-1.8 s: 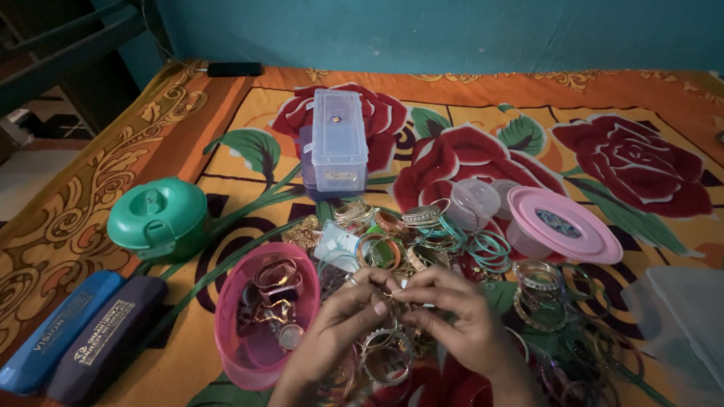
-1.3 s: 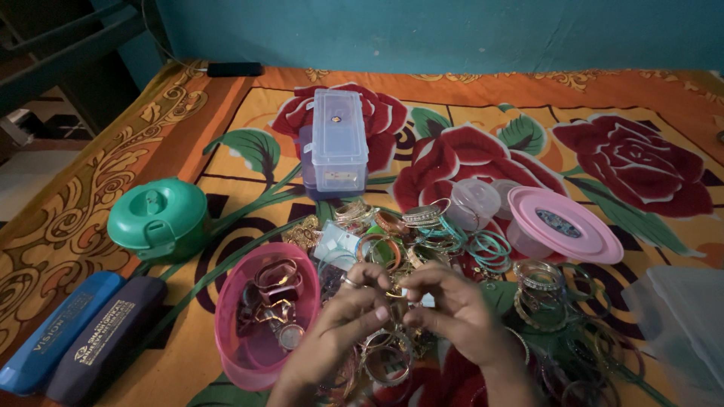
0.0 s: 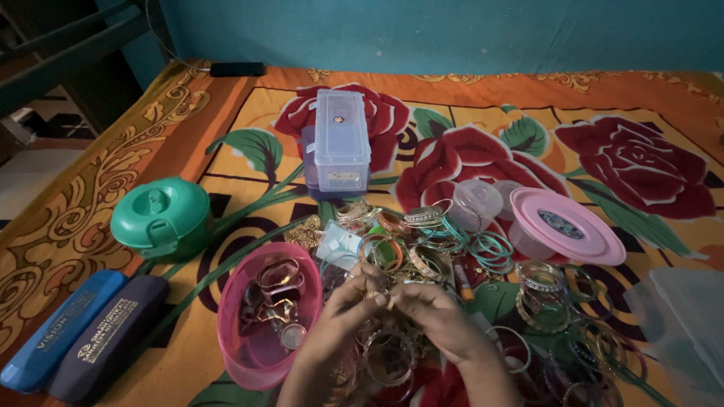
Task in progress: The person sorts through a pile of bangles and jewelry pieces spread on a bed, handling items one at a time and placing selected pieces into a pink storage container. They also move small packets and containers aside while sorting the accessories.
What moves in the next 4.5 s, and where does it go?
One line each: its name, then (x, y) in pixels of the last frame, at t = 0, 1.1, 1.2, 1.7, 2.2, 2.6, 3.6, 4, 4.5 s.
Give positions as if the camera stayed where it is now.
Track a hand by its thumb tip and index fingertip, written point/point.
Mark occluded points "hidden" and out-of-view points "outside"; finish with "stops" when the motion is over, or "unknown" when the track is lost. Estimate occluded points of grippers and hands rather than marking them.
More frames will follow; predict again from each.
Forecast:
gold metal wristwatch: (384, 296) (404, 284) (394, 280) (274, 255) (257, 266) (254, 278) (242, 316) stops
left hand: (380, 300)/(379, 304) (385, 299)/(389, 286) (375, 286)/(381, 273) (250, 245)/(287, 233) (277, 287)/(275, 260) (272, 281)/(260, 280) (376, 287)/(351, 251) (378, 288)/(358, 259) (326, 248)/(321, 236)
right hand: (402, 296)/(390, 296) (434, 259)/(415, 263) (429, 260)/(405, 261) (439, 255)/(412, 253) (448, 259)/(431, 250) (518, 248)/(507, 240) (439, 294)/(444, 277) (466, 305)/(472, 296) (449, 294)/(457, 288)

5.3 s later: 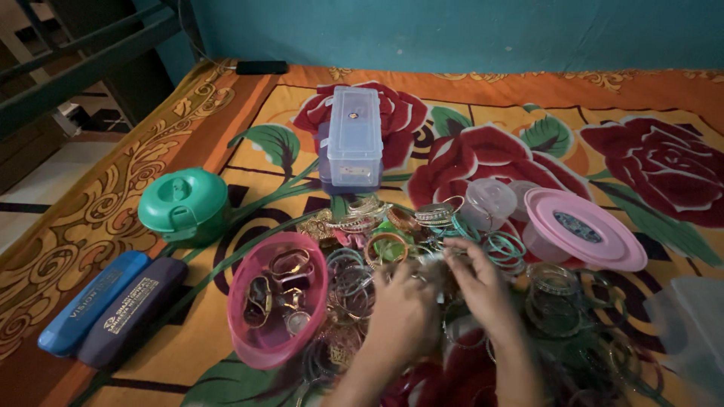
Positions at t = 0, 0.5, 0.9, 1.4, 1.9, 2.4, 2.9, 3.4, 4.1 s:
packet of blue beaded jewelry: (431, 263) (443, 280) (481, 286) (480, 289) (479, 289) (478, 295) (461, 291) (461, 291) (468, 303)
small round green container: (387, 245) (387, 245) (387, 245) (391, 237) (388, 235) (323, 224) (258, 265) (265, 290) (274, 327)
left hand: (431, 304)/(435, 287) (378, 252)/(368, 248) (393, 253)/(388, 254) (374, 234)/(374, 227) (377, 218)/(367, 219) (297, 208)/(275, 211) (272, 267)/(261, 262) (318, 285)/(307, 279) (374, 289)/(368, 283)
right hand: (448, 258)/(445, 243) (470, 268)/(467, 256) (503, 265)/(500, 254) (500, 267)/(496, 257) (498, 267)/(495, 256) (493, 261)/(494, 256) (455, 256)/(455, 248) (447, 261)/(450, 247) (450, 267)/(455, 258)

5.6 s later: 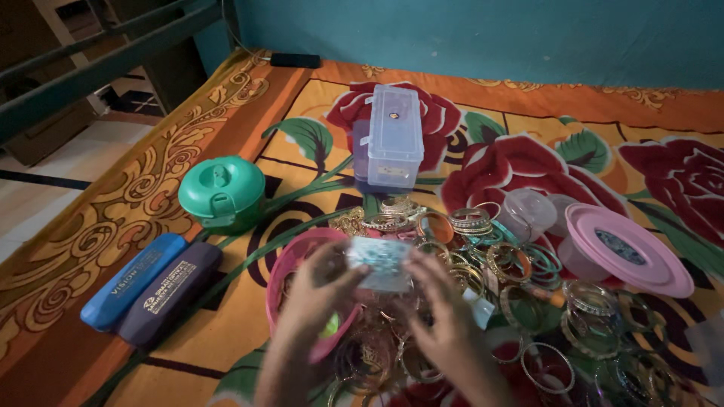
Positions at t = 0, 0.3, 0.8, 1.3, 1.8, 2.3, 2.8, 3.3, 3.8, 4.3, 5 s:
packet of blue beaded jewelry: (379, 263) (310, 274) (327, 279) (336, 279) (325, 280) stops
small white earring card: (480, 309) (480, 309) (480, 309) (480, 309) (480, 309) (476, 311) (473, 295) (443, 283) (365, 276) (338, 284) (345, 287)
left hand: (363, 270)/(354, 245) (290, 276)/(291, 255) (311, 278)/(297, 260) (322, 274)/(303, 268) (439, 322)/(437, 308) (472, 347)/(476, 323) (454, 313)/(446, 301) (421, 284)/(421, 273) (352, 273)/(354, 257) (328, 277)/(326, 258) (338, 269)/(336, 262)
right hand: (396, 305)/(406, 258) (330, 368)/(337, 309) (327, 370)/(330, 319) (338, 368)/(329, 318) (482, 304)/(494, 293) (480, 309)/(486, 299) (476, 290)/(474, 284) (465, 293)/(463, 279) (389, 322)/(387, 293) (362, 345)/(350, 303) (427, 213)/(439, 199)

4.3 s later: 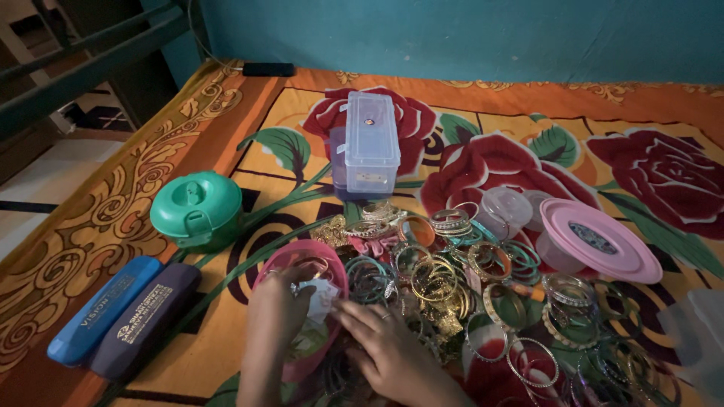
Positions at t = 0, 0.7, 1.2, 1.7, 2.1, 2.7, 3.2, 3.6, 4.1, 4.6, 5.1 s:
small white card with gold stud: hidden hidden (409, 225) (412, 219) (381, 262) (304, 267) (298, 288) (309, 291) (309, 291) hidden hidden
silver jeweled ornament: hidden hidden hidden hidden hidden hidden hidden hidden (404, 235) (409, 241) (345, 264)
left hand: (312, 288)/(309, 268) (322, 279)/(319, 271) (322, 279)/(317, 275) (320, 274)/(313, 273) (355, 274)/(364, 268) (292, 271)/(285, 259) (308, 279)/(295, 274) (305, 273)/(297, 271) (304, 271)/(297, 271) (340, 267)/(347, 262) (323, 264)/(334, 264)
right hand: (349, 355)/(335, 313) (408, 216)/(419, 201) (406, 227)/(411, 223) (422, 220)/(424, 212) (396, 267)/(396, 264) (414, 252)/(410, 244) (399, 267)/(393, 254) (404, 262)/(399, 244) (408, 238)/(407, 234) (416, 246)/(415, 240) (369, 290)/(366, 287)

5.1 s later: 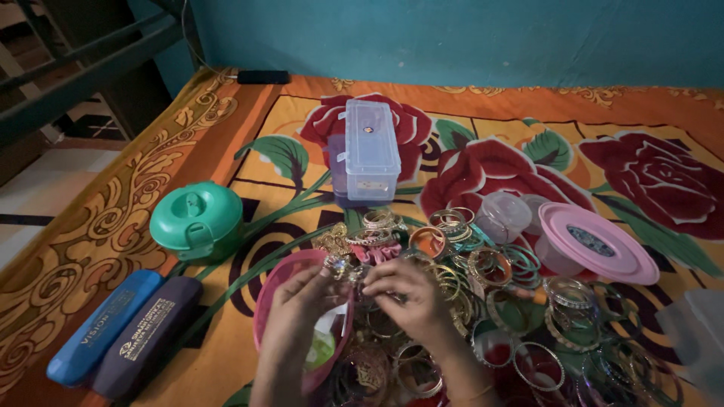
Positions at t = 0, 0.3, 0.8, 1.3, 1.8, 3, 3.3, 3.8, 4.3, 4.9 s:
silver jeweled ornament: (345, 271) (323, 280) hidden hidden hidden hidden hidden hidden hidden hidden
open pink oval container: (304, 321) (304, 321) (304, 321) (299, 322) (295, 322) (274, 319) (283, 319) (290, 322) stops
left hand: (323, 272)/(334, 272) (310, 272)/(317, 272) (321, 278)/(317, 278) (352, 298)/(336, 294) (347, 288)/(331, 296) (324, 306)/(318, 303) (336, 310)/(328, 307) (344, 317)/(334, 314) (348, 317)/(338, 310) (349, 312)/(338, 309)
right hand: (370, 298)/(368, 294) (360, 303)/(353, 302) (434, 260)/(430, 254) (363, 327)/(354, 294) (385, 324)/(379, 299) (367, 314)/(359, 301) (358, 328)/(353, 311) (419, 275)/(409, 268) (375, 291)/(377, 287) (374, 287)/(374, 284)

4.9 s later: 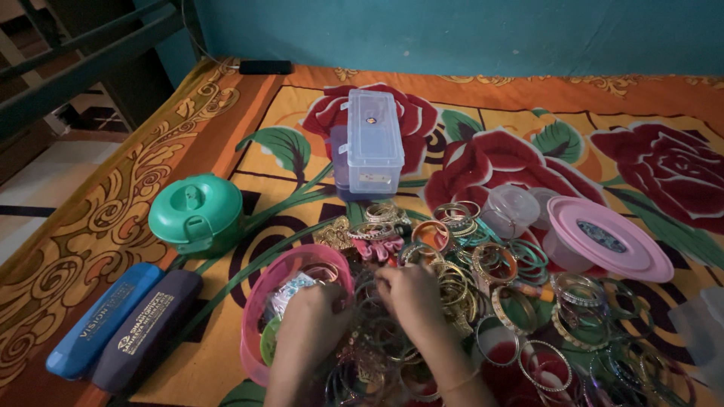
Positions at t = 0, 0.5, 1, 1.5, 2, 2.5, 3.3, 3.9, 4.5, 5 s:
small bottle with gold cap: hidden hidden hidden hidden hidden (393, 250) (322, 267) (319, 271) stops
left hand: (351, 306)/(341, 303) (353, 308)/(341, 306) (355, 309)/(343, 305) (357, 311)/(344, 305) (363, 300)/(349, 297) (376, 290)/(370, 264) (301, 272)/(291, 255) (333, 281)/(328, 269) (424, 326)/(422, 301) (430, 350)/(425, 312)
right hand: (377, 280)/(377, 277) (386, 271)/(382, 275) (385, 288)/(382, 278) (375, 288)/(388, 279) (377, 282)/(384, 269) (424, 245)/(418, 241) (349, 283)/(351, 267) (358, 280)/(357, 271) (509, 281)/(511, 278) (486, 310)/(497, 306)

